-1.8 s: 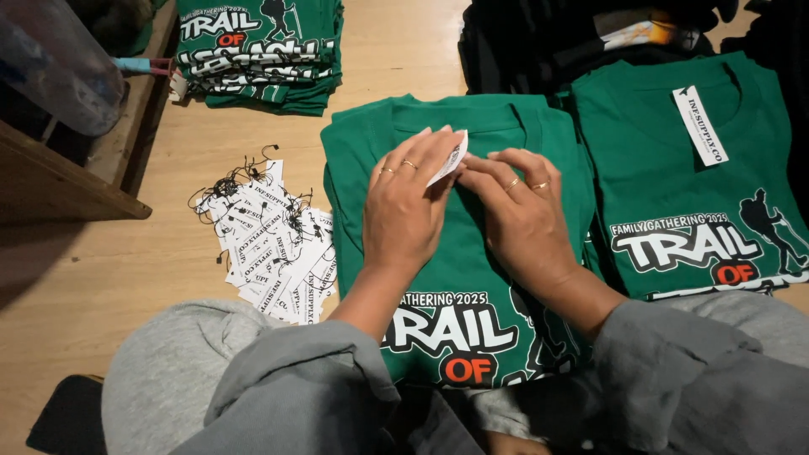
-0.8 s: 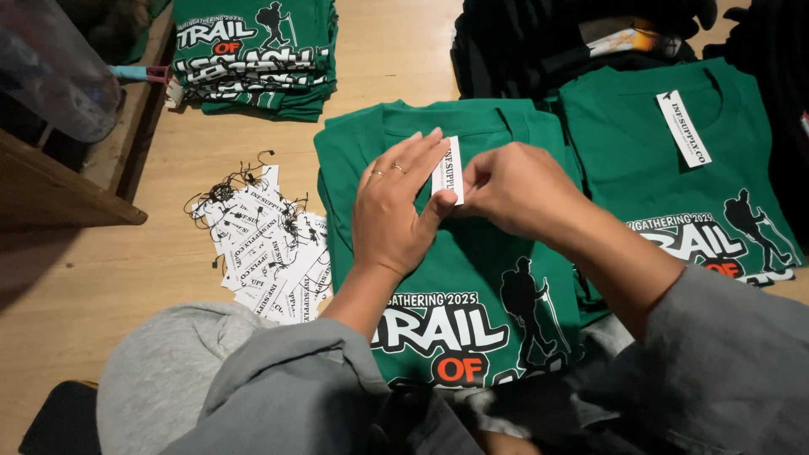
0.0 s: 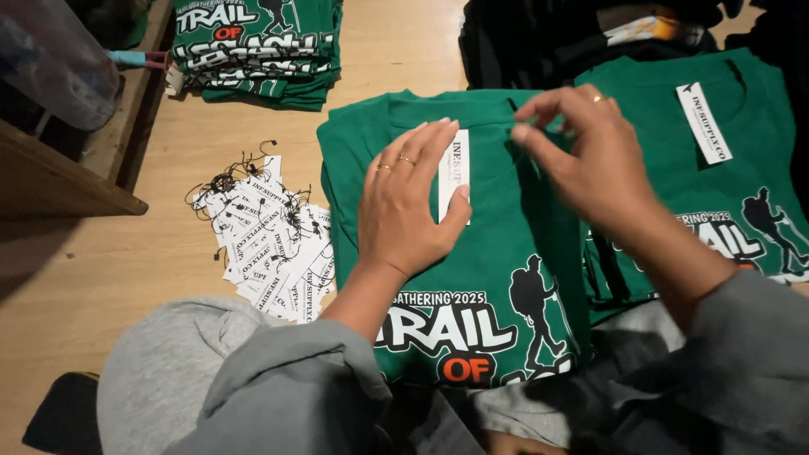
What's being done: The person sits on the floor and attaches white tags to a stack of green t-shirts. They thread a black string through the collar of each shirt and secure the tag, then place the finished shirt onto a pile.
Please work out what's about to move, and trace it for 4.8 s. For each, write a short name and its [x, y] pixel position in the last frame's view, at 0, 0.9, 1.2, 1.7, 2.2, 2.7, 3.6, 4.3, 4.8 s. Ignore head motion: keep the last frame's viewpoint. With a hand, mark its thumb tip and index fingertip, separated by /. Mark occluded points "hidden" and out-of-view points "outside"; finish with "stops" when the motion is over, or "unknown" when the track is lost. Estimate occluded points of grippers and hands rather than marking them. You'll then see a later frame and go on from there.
left hand: [461, 192]/[453, 123] [459, 182]/[459, 125] [458, 182]/[440, 107] [458, 184]/[465, 131] [459, 183]/[446, 119] [459, 182]/[451, 129] [460, 179]/[422, 101] [462, 178]/[448, 120] [354, 127]/[332, 121]
right hand: [521, 137]/[528, 124] [475, 154]/[463, 121] [475, 154]/[463, 122] [476, 153]/[462, 122] [477, 154]/[463, 123] [476, 153]/[463, 120] [478, 149]/[466, 118] [480, 150]/[466, 117] [538, 130]/[545, 102]

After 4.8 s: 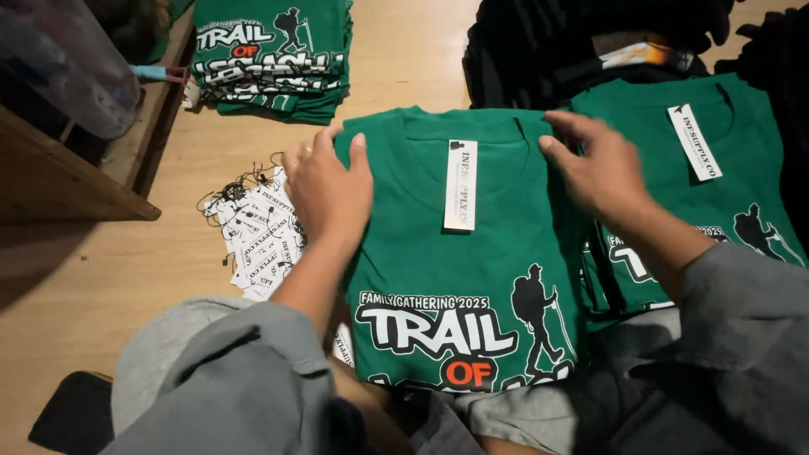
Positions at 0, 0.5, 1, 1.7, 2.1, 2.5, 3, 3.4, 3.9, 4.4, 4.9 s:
green printed t-shirt: [463, 250] [460, 243] [457, 243] [460, 254] [505, 221] [676, 183] [724, 179] [732, 184] [787, 171] [711, 187] [711, 187]
left hand: [361, 140]/[340, 133] [344, 118]/[331, 103] [354, 138]/[332, 124] [352, 147]/[297, 126] [404, 139]/[424, 101] [579, 119]/[565, 56] [630, 151]/[609, 93] [635, 176]/[606, 104] [571, 129]/[531, 92] [487, 192]/[475, 134] [329, 193]/[335, 173]
right hand: [541, 146]/[547, 119] [557, 110]/[572, 92] [551, 128]/[557, 111] [562, 164]/[593, 133] [618, 176]/[613, 126] outside/[789, 81] outside outside [747, 162]/[781, 115] [489, 194]/[498, 138] [467, 209]/[473, 155]

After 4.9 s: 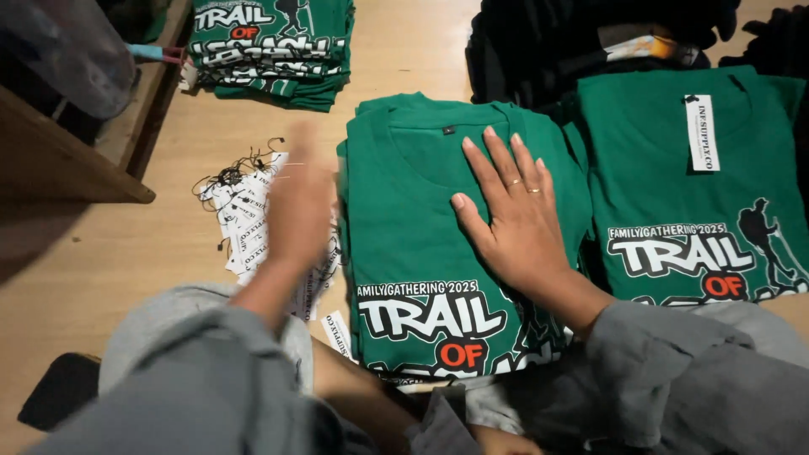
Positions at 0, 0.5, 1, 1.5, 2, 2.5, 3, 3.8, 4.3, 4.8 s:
white tag with black string: hidden hidden hidden hidden [262, 201] [285, 192] [423, 166] [440, 175] [329, 168] [451, 184]
left hand: [318, 177]/[326, 156] [280, 237]/[277, 239] [270, 227]/[267, 233] [276, 255]/[269, 262] [270, 194]/[267, 197] [309, 184]/[302, 172] [458, 147]/[459, 132] [455, 151]/[456, 150] [355, 147]/[353, 145] [464, 181]/[465, 175]
right hand: [456, 199]/[465, 144] [461, 201]/[471, 143] [465, 202]/[474, 143] [465, 200]/[475, 142] [465, 202]/[475, 144] [464, 201]/[474, 144] [436, 185]/[444, 122] [449, 183]/[444, 186] [469, 170]/[457, 183] [474, 171]/[472, 193]

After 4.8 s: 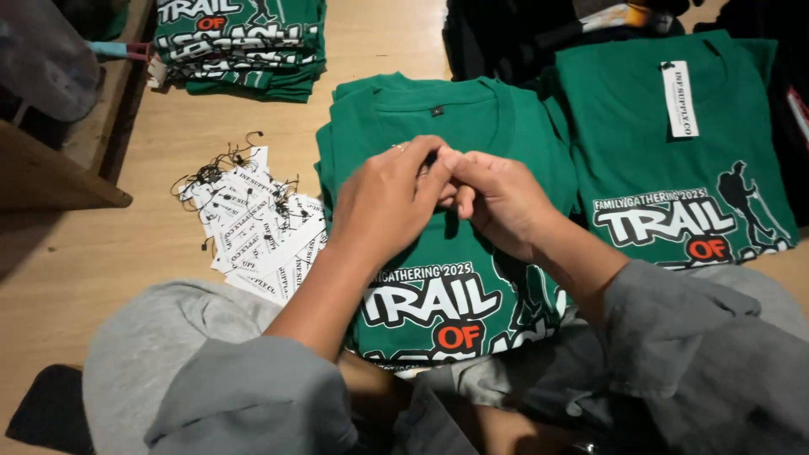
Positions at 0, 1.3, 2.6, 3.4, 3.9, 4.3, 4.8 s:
white tag with black string: [430, 169] [416, 120] [425, 115] stops
left hand: [441, 165]/[442, 159] [427, 113]/[420, 112] [423, 111]/[421, 105] [426, 111]/[422, 107] [428, 111]/[426, 108] [419, 112]/[417, 109] [421, 113]/[419, 110]
right hand: [453, 156]/[452, 178] [448, 110]/[450, 110] [448, 116]/[451, 119] stops

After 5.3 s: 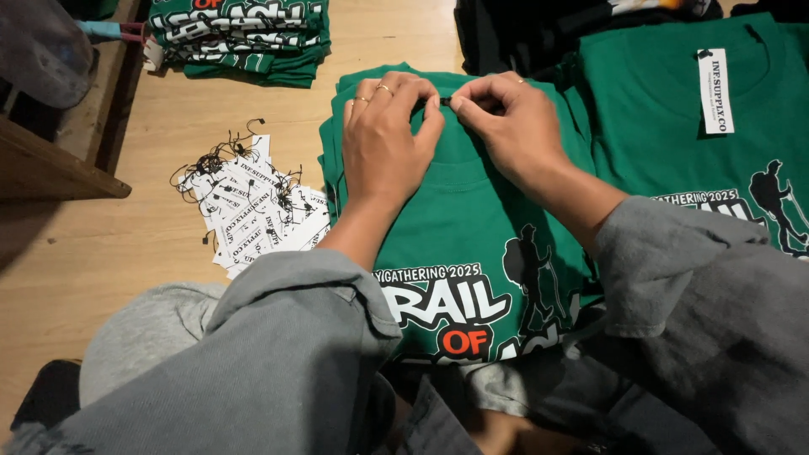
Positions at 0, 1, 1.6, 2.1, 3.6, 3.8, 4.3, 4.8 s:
white tag with black string: [440, 102] [441, 102] [443, 100] [437, 102] [448, 105] [338, 196] [325, 171] [415, 131]
left hand: [430, 102]/[429, 97] [434, 102]/[428, 101] [438, 101]/[439, 98] [430, 106]/[430, 110] [434, 106]/[433, 103] [434, 107]/[434, 107] [435, 120]/[424, 102] [407, 89]/[405, 102]
right hand: [458, 106]/[460, 108] [464, 104]/[456, 95] [460, 107]/[456, 101] [458, 111]/[456, 104] [474, 104]/[474, 108] [498, 96]/[496, 99] [549, 75]/[541, 78] [494, 107]/[491, 111]

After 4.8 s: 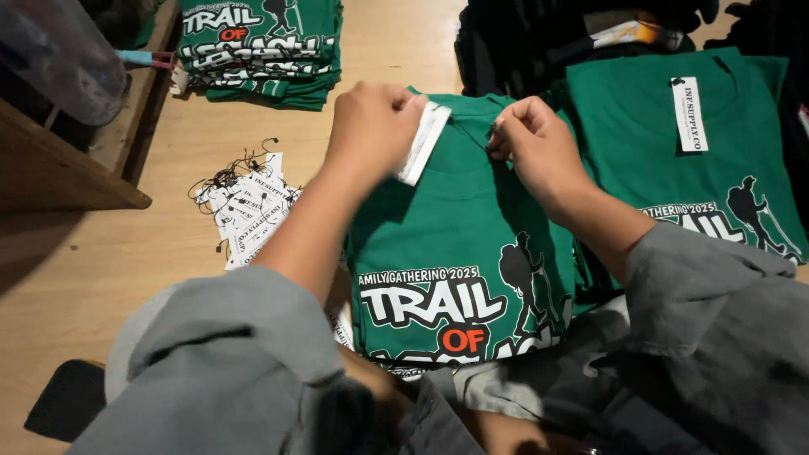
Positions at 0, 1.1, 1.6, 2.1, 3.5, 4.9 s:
white tag with black string: [423, 143] [451, 169] [440, 144] [448, 151] [424, 140] [425, 138]
left hand: [417, 103]/[415, 115] [423, 165]/[442, 108] [426, 161]/[445, 125] [430, 147]/[451, 122] [421, 146]/[436, 123] [421, 145]/[437, 120]
right hand: [501, 122]/[498, 126] [492, 137]/[487, 137] [485, 137]/[486, 134] [457, 183]/[459, 157] [446, 220]/[474, 170] [452, 221]/[475, 183]

